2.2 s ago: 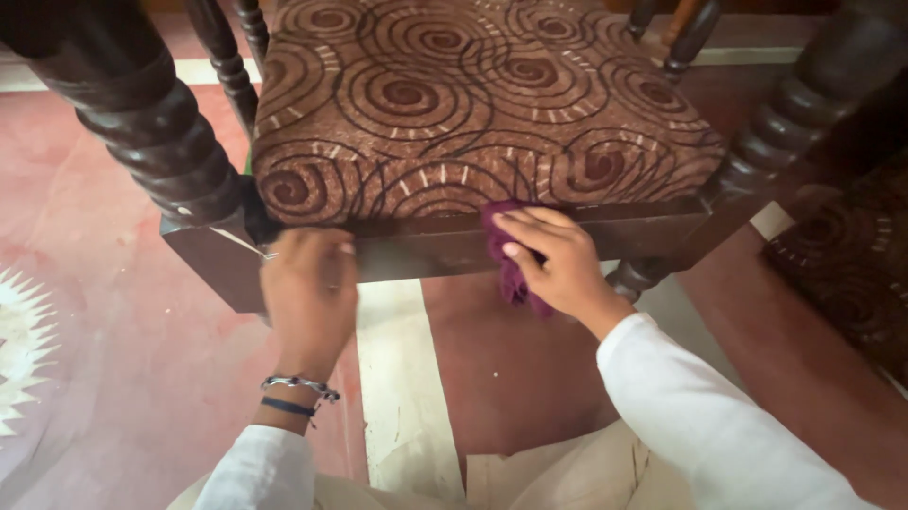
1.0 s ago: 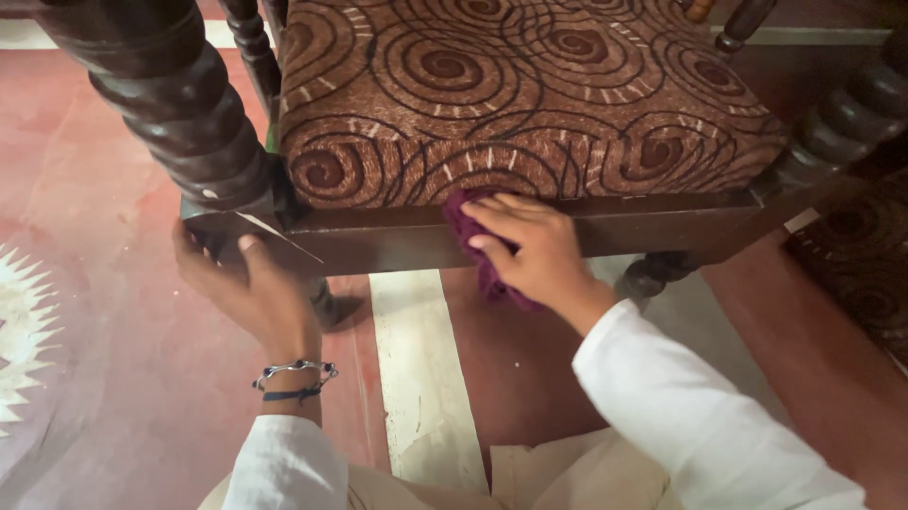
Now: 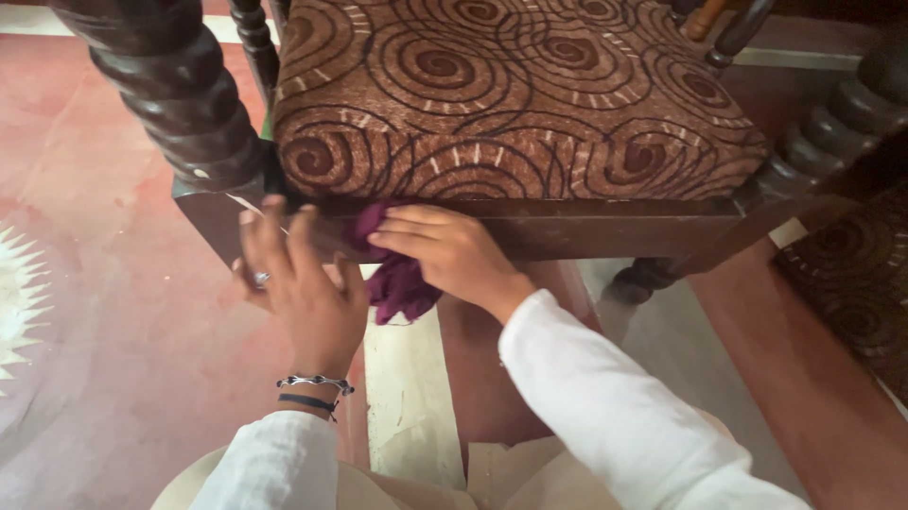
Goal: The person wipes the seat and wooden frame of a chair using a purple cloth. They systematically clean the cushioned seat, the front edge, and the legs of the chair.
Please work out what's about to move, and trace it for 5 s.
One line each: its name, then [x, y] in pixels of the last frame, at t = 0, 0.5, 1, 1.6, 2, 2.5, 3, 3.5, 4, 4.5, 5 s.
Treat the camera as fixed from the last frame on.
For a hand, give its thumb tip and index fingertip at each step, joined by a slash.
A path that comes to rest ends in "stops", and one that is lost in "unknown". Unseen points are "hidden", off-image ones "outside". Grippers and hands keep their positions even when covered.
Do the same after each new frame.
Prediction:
purple cloth: [392, 266] [502, 228] [338, 224] [488, 248] [593, 214] [677, 239] [665, 241] [696, 236] [674, 235] [709, 194] [582, 227]
left hand: [338, 260]/[305, 209] [350, 260]/[345, 228] [296, 243]/[293, 227] [398, 251]/[362, 205] [533, 243]/[509, 192] [617, 243]/[622, 196] [608, 247]/[622, 200] [603, 252]/[612, 205] [614, 250]/[611, 205] [651, 223]/[623, 204] [601, 216]/[568, 187]
right hand: [415, 244]/[379, 234] [460, 246]/[485, 204] [282, 275]/[286, 225] [489, 242]/[492, 203] [579, 227]/[590, 198] [693, 216]/[702, 192] [707, 183]/[707, 191] [720, 196]/[726, 189] [690, 201]/[695, 197] [688, 200]/[691, 185] [587, 225]/[579, 203]

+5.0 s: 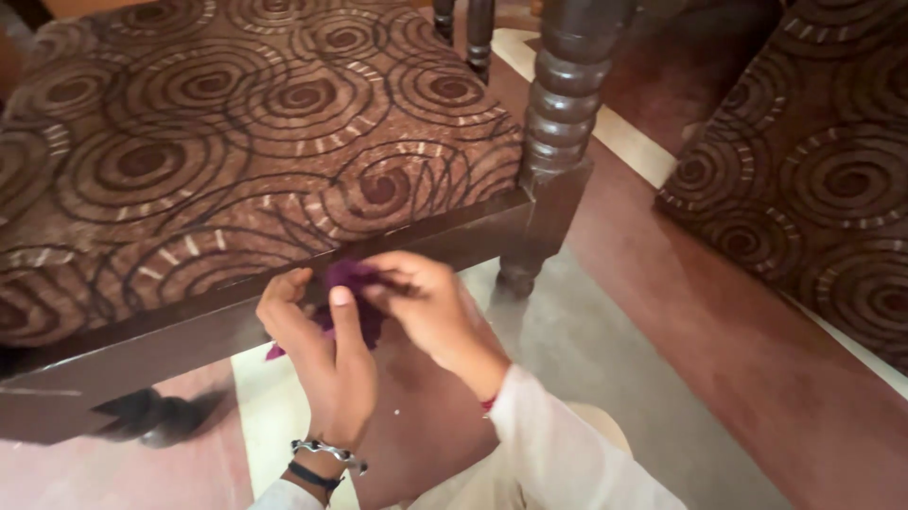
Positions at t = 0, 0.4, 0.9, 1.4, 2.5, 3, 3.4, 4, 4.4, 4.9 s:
purple cloth: [348, 297] [375, 352] [456, 223] [319, 235] [231, 300] [468, 196] [269, 260] [381, 204] [466, 208] [468, 219]
left hand: [343, 290]/[304, 267] [348, 288]/[347, 292] [210, 245]/[183, 211] [186, 253]/[174, 217] [196, 258]/[175, 219] [188, 260]/[178, 226] [198, 253]/[184, 222] [190, 256]/[176, 222] [207, 259]/[180, 225] [209, 263]/[172, 222]
right hand: [365, 288]/[355, 265] [414, 269]/[419, 234] [478, 199]/[487, 164] [340, 269]/[316, 236] [254, 328]/[223, 318] [481, 216]/[478, 160] [304, 268]/[267, 248] [356, 220]/[343, 200] [489, 175]/[483, 161] [442, 227]/[449, 232]

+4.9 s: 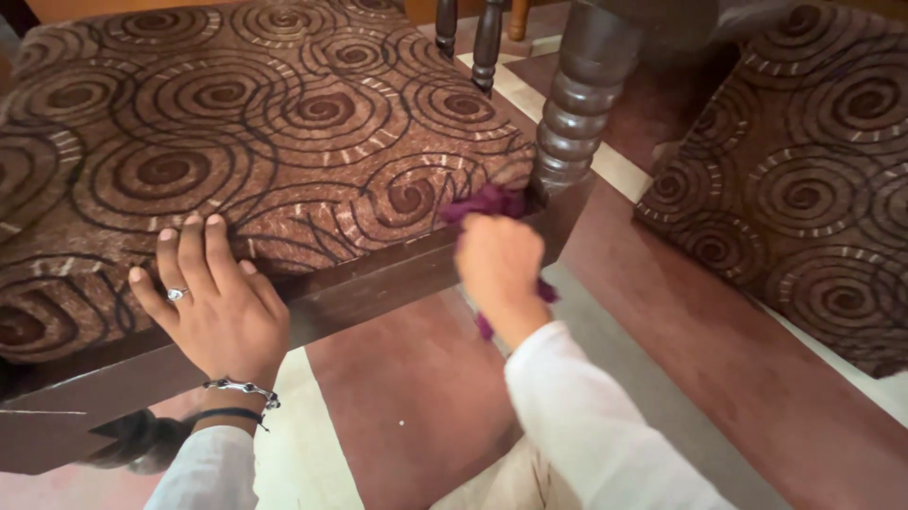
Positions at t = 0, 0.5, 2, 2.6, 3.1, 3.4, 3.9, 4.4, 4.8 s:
purple cloth: [490, 227] [352, 283] [240, 298] [138, 303] outside [216, 267] outside [159, 330] outside
left hand: [247, 266]/[214, 226] [256, 268]/[225, 228] [322, 271]/[323, 220] [200, 330]/[201, 280] [12, 365]/outside [245, 328]/[249, 260] [41, 421]/[32, 365] [200, 337]/[213, 304] outside
right hand: [465, 234]/[471, 239] [398, 251]/[389, 236] [342, 230]/[338, 215] [310, 259]/[308, 233] [307, 252]/[303, 232] [237, 341]/[235, 306] [227, 317]/[214, 307] [223, 308]/[227, 305] [232, 303]/[246, 306]

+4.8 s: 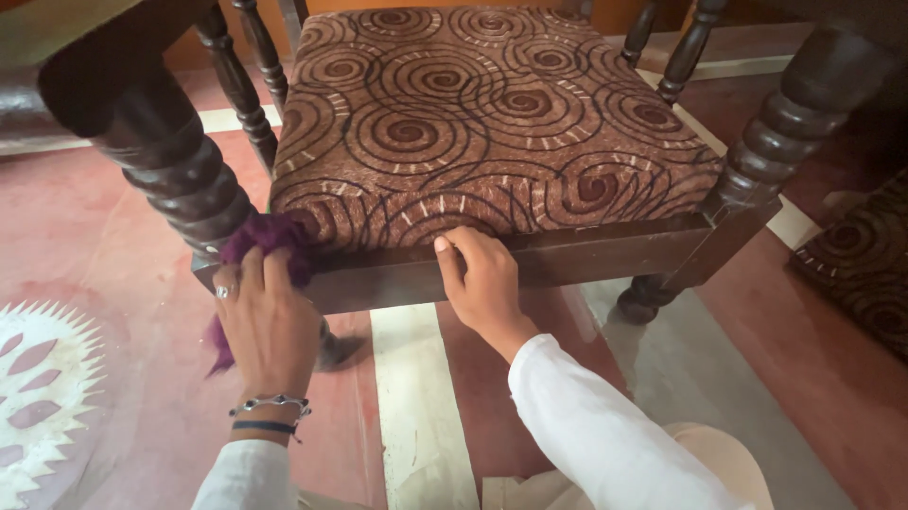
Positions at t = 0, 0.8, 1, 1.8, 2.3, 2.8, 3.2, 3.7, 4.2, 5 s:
purple cloth: [258, 262] [366, 256] [436, 270] [435, 271] [512, 198] [642, 220] [532, 211] [677, 220] [503, 294] [540, 243]
left hand: [284, 288]/[287, 251] [387, 270]/[393, 248] [438, 251]/[440, 237] [400, 245]/[396, 234] [417, 251]/[423, 243] [418, 258]/[424, 248] [424, 263]/[425, 255] [423, 260]/[426, 251] [423, 260]/[422, 257] [415, 262]/[425, 259]
right hand: [440, 242]/[446, 248] [439, 249]/[440, 248] [455, 245]/[449, 222] [445, 265]/[428, 249] [486, 235]/[477, 201] [640, 219]/[634, 190] [545, 230]/[523, 202] [653, 232]/[659, 209] [541, 255]/[544, 232] [493, 260]/[514, 227]

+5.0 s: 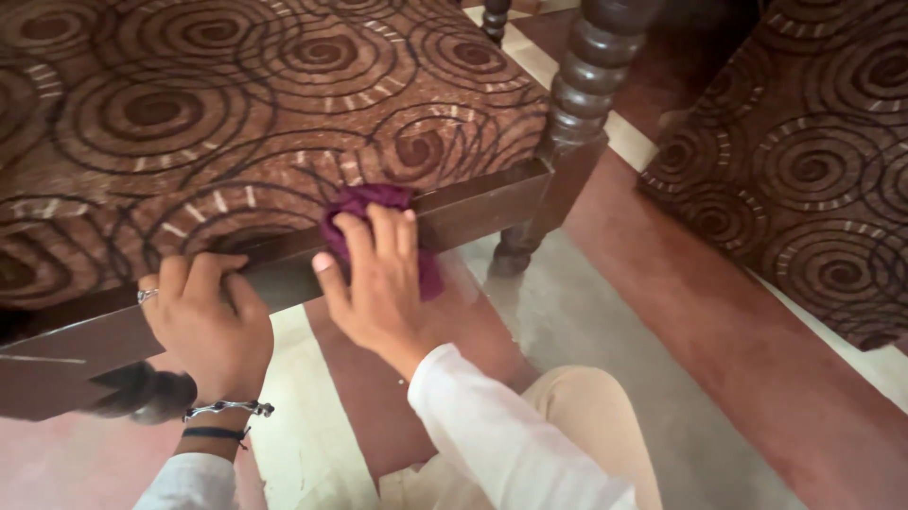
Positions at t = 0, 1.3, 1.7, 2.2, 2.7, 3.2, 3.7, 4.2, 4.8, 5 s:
purple cloth: [376, 229] outside [15, 356] outside outside outside [53, 381] outside [100, 460] [71, 422]
left hand: [224, 278]/[237, 272] outside outside outside outside outside outside outside outside/[39, 383] [38, 442]/[36, 358]
right hand: [321, 259]/[340, 215] outside [42, 376]/outside outside outside outside [137, 399]/[49, 386] outside [77, 362]/[76, 353] [21, 359]/[21, 342]

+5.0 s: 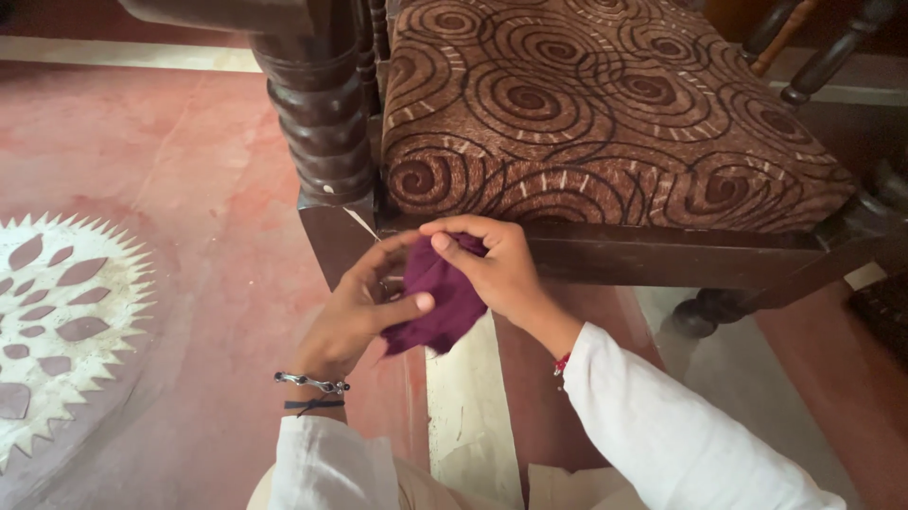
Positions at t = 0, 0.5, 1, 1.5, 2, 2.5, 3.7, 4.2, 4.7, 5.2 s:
purple cloth: [437, 295] [325, 248] [344, 280] [353, 287] [322, 253] [363, 224] [414, 272] [411, 283] [362, 259] [460, 258]
left hand: [426, 299]/[422, 244] [291, 249]/[295, 241] [394, 256]/[325, 261] [382, 245]/[329, 265] [403, 232]/[324, 219] [452, 257]/[412, 204] [488, 307]/[476, 261] [462, 258]/[388, 264] [435, 237]/[363, 217] [492, 272]/[467, 226]
right hand: [434, 240]/[424, 230] [426, 250]/[418, 241] [443, 225]/[435, 218] [444, 227]/[435, 218] [461, 227]/[444, 219] [460, 239]/[448, 215] [466, 253]/[453, 232] [467, 252]/[454, 231] [488, 252]/[477, 233] [488, 319]/[501, 265]

